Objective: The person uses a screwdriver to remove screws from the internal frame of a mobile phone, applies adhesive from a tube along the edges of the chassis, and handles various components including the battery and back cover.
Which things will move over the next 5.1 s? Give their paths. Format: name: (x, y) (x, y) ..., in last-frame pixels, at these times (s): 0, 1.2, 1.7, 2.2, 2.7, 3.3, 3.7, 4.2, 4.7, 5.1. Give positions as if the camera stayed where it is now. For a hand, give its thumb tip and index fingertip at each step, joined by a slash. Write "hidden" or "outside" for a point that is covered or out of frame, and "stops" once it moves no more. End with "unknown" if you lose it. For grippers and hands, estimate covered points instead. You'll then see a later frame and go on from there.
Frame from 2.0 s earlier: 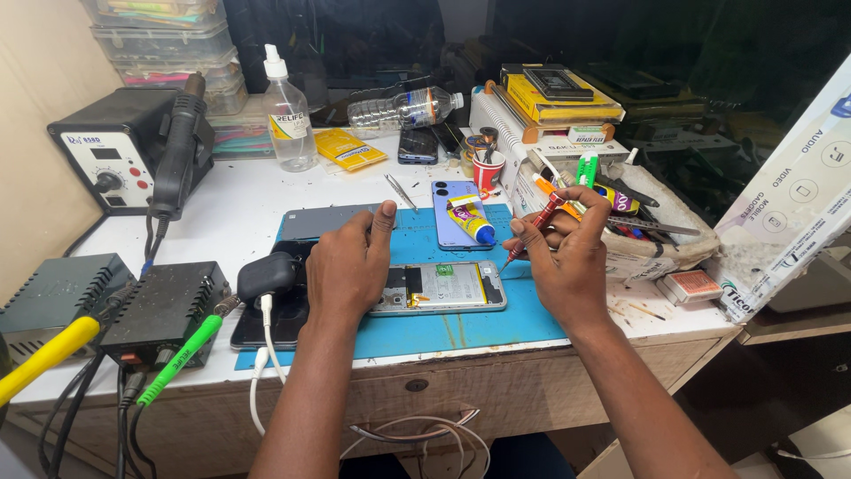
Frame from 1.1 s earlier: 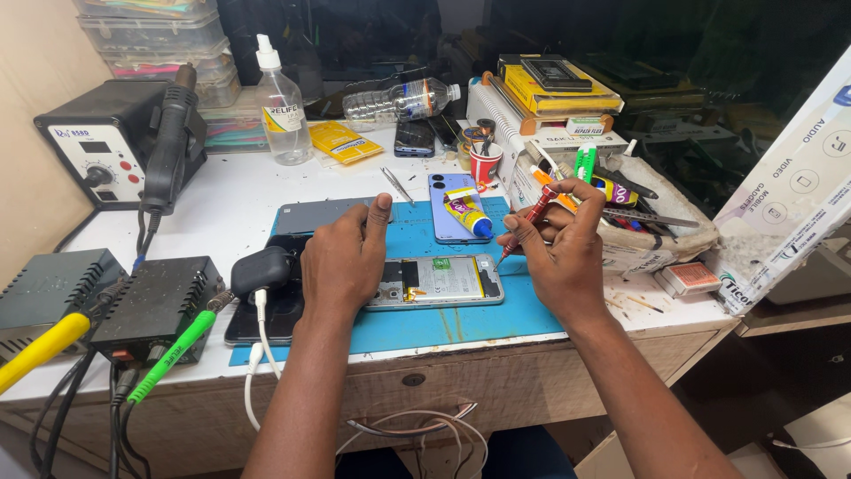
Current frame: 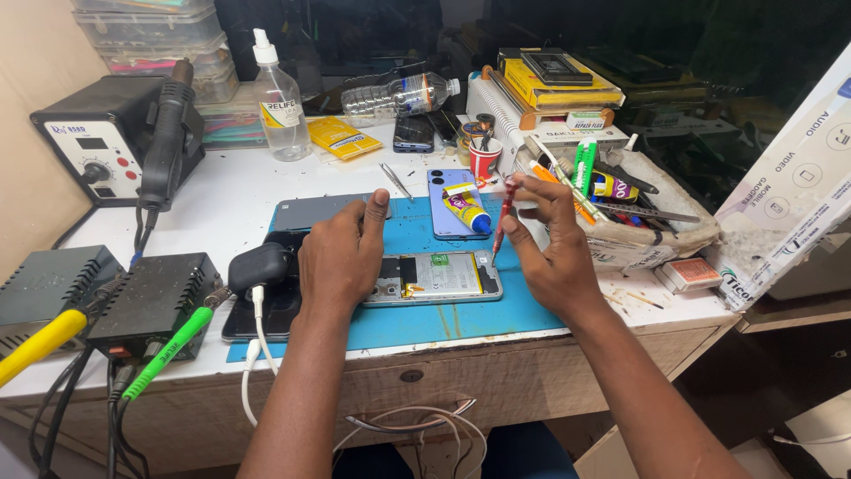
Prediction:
red precision screwdriver: (504, 217) (472, 176) (340, 180) (337, 188) (363, 205) (369, 247) (371, 251) (374, 249) (392, 196) (380, 213)
left hand: (384, 193)/(377, 228) (280, 219)/(310, 205) (298, 209)/(318, 204) (294, 212)/(322, 210) (284, 211)/(315, 207) (284, 205)/(317, 208) (286, 209)/(312, 205) (293, 210)/(315, 207) stops
right hand: (505, 225)/(523, 190) (468, 194)/(480, 137) (342, 197)/(339, 187) (342, 203)/(339, 192) (366, 221)/(371, 208) (372, 260)/(369, 254) (373, 264)/(366, 254) (374, 261)/(375, 251) (381, 195)/(409, 148) (371, 210)/(399, 176)

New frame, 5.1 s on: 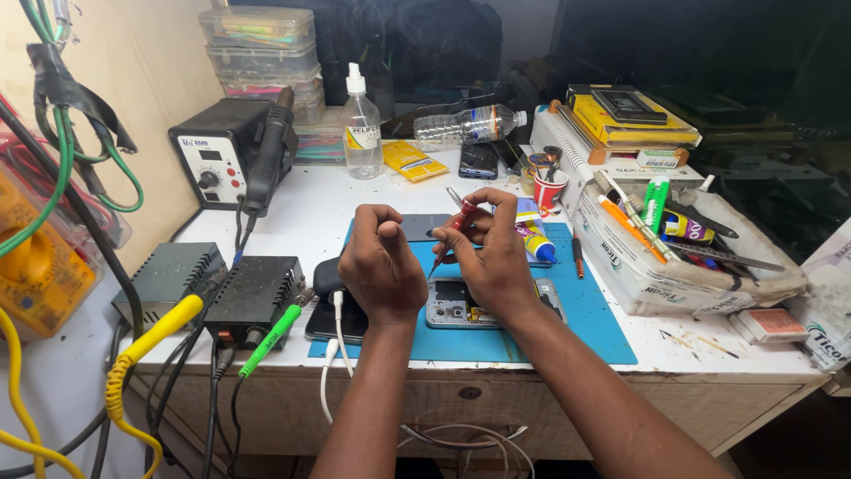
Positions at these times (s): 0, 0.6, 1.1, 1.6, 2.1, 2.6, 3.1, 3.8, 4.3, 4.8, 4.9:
red precision screwdriver: (451, 234) (448, 238) (448, 239) (427, 247) (433, 246) (431, 246) (432, 244) (448, 223) (456, 263) stops
right hand: (443, 231)/(472, 202) (440, 234)/(465, 204) (435, 237)/(461, 204) (426, 246)/(435, 215) (428, 251)/(446, 213) (420, 255)/(442, 211) (423, 254)/(444, 210) (457, 225)/(455, 217) (496, 201)/(503, 199) (520, 191)/(514, 217) (532, 190)/(531, 224)

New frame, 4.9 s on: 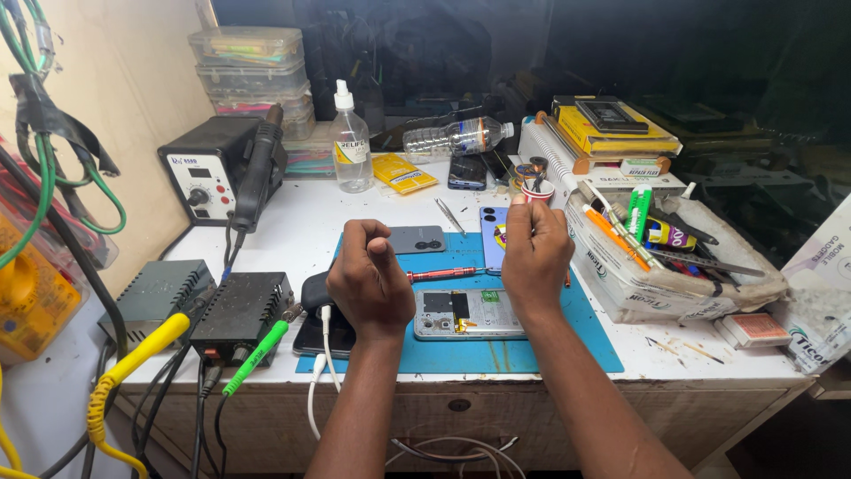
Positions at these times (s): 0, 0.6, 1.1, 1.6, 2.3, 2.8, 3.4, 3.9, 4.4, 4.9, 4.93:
yellow adhesive tube: (501, 236) (501, 236) (501, 236) (501, 236) (493, 232) (454, 240) (432, 232) stops
small blue tube cap: (535, 266) (535, 266) (535, 266) (535, 266) (525, 252) (518, 243) (494, 247) (493, 255) (494, 247) stops
left hand: (376, 241)/(387, 239) (376, 241)/(386, 240) (377, 240)/(387, 239) (386, 234)/(389, 240) (402, 225)/(402, 246) (442, 235)/(430, 255) (408, 225)/(409, 235) (412, 225)/(408, 229) (406, 221)/(405, 228) (415, 224)/(410, 227) (417, 224)/(410, 226)
right hand: (518, 200)/(518, 233) (501, 208)/(511, 202) (495, 202)/(497, 249) (536, 177)/(547, 180) (506, 255)/(528, 241) (485, 272)/(490, 238) (497, 238)/(498, 269) (495, 250)/(496, 274) (487, 258)/(493, 258) (500, 260)/(505, 250) (500, 262)/(505, 251)

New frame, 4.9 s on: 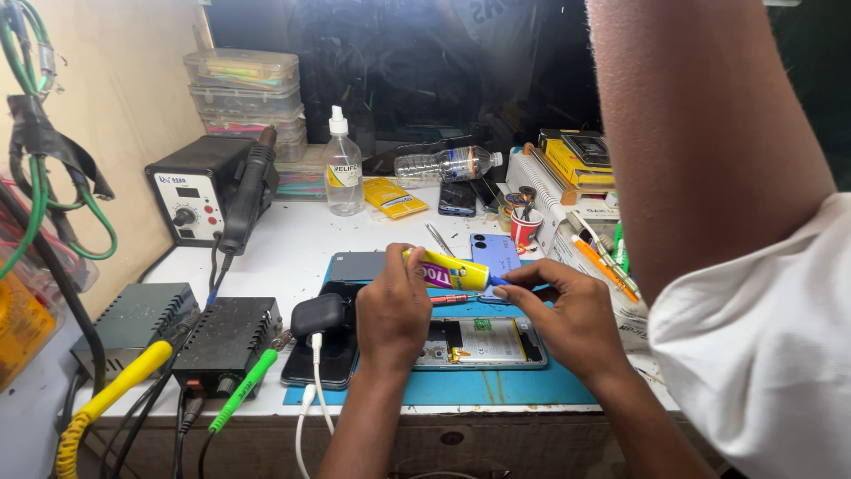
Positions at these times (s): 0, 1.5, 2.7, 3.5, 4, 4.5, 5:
yellow adhesive tube: (451, 271) (415, 246) (445, 272) (438, 284) (436, 286) (431, 297) (436, 322)
small blue tube cap: (501, 281) hidden hidden (542, 291) stops
left hand: (420, 253)/(413, 254) (385, 246)/(377, 238) (360, 266)/(357, 234) (342, 303)/(390, 314) stops
right hand: (502, 293)/(506, 282) (480, 230)/(498, 208) (458, 259)/(445, 249) (461, 270)/(439, 263) (459, 273)/(436, 265) (462, 283)/(431, 275) (475, 308)/(439, 296)

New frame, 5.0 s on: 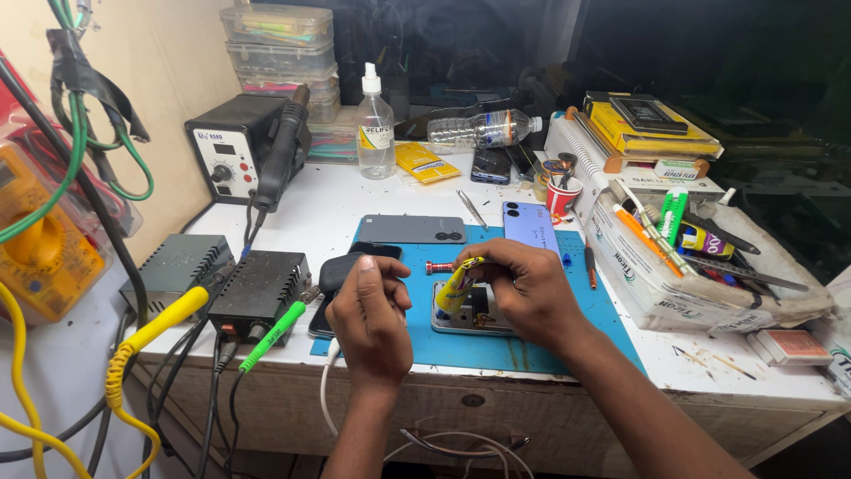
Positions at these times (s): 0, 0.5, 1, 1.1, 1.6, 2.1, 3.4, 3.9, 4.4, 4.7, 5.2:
yellow adhesive tube: (457, 287) (477, 295) (509, 297) (516, 298) (552, 298) (595, 299) (589, 271) (573, 255) (535, 250) (505, 251) (463, 249)
left hand: (359, 262)/(409, 279) (360, 263)/(409, 280) (359, 264)/(409, 280) (361, 264)/(409, 279) (448, 266)/(445, 275) (441, 260)/(442, 269) (440, 262)/(442, 272) (440, 259)/(442, 269) (435, 259)/(439, 271) (430, 256)/(433, 264) (409, 253)/(423, 269)
right hand: (498, 274)/(461, 260) (517, 279)/(483, 267) (550, 284)/(518, 272) (557, 285)/(524, 272) (590, 288)/(558, 274) (645, 292)/(606, 273) (632, 260)/(597, 243) (605, 243)/(579, 227) (564, 238)/(535, 224) (534, 236)/(506, 224) (488, 233)/(462, 221)

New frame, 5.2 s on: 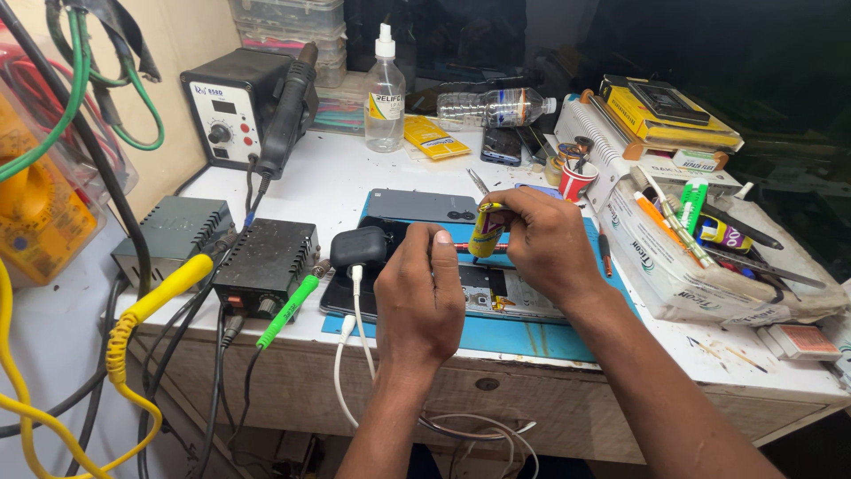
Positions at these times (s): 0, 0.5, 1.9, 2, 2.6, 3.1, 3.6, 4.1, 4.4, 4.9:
yellow adhesive tube: (487, 230) (468, 233) (483, 254) (483, 263) (441, 236) (460, 187) (471, 182) stops
small blue tube cap: hidden hidden hidden hidden (578, 241) (562, 183) (542, 175) (536, 180) (535, 180) (530, 184)
left hand: (439, 230)/(449, 248) (425, 232)/(443, 245) (479, 260)/(471, 243) (481, 269)/(473, 241) (424, 236)/(416, 197) (439, 185)/(431, 167) (451, 171)/(463, 168) (453, 168)/(465, 165) (453, 170)/(460, 165) (450, 172)/(454, 167)
right hand: (514, 215)/(488, 201) (498, 219)/(470, 203) (487, 230)/(443, 215) (481, 231)/(451, 221) (581, 237)/(580, 229) (559, 194)/(563, 181) (561, 161)/(536, 174) (553, 163)/(538, 179) (550, 164)/(534, 180) (545, 170)/(538, 182)

